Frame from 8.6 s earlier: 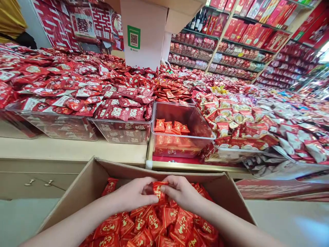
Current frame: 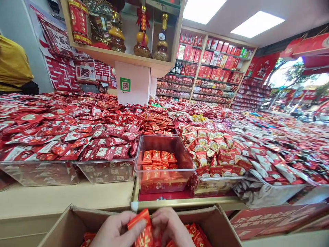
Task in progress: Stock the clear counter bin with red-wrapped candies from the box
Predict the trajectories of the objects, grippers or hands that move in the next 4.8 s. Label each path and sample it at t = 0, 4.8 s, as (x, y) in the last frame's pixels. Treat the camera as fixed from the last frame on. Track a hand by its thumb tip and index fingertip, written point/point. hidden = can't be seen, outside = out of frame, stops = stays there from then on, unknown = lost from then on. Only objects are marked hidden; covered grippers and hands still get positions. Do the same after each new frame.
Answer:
small stack of red-wrapped candies: (142, 228) (148, 158)
right hand: outside/(149, 227) (152, 167)/(150, 166)

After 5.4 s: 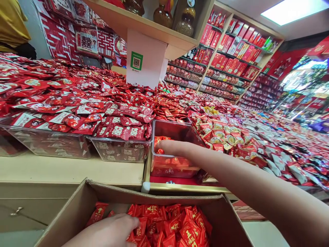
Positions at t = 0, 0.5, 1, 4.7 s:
left hand: outside/(137, 234) (127, 227)/(126, 224) (133, 223)/(129, 226) outside/(145, 241)
right hand: (163, 157)/(155, 154) (173, 152)/(172, 152) outside unknown

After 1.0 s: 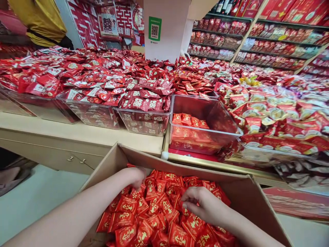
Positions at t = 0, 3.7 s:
left hand: (153, 179)/(150, 181) (157, 198)/(162, 192)

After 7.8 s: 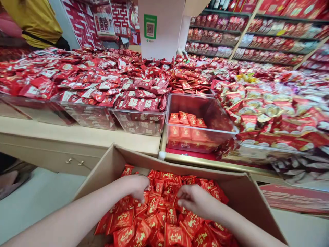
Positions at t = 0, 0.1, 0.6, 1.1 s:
red candy packet with gold lettering: (147, 194) (160, 193) (172, 187) (175, 179)
left hand: (156, 183)/(154, 184) (164, 193)/(161, 189) (181, 186)/(178, 186) (181, 180)/(182, 178)
right hand: (179, 204)/(178, 203) (171, 200)/(171, 196) (179, 172)/(180, 183) (185, 173)/(183, 177)

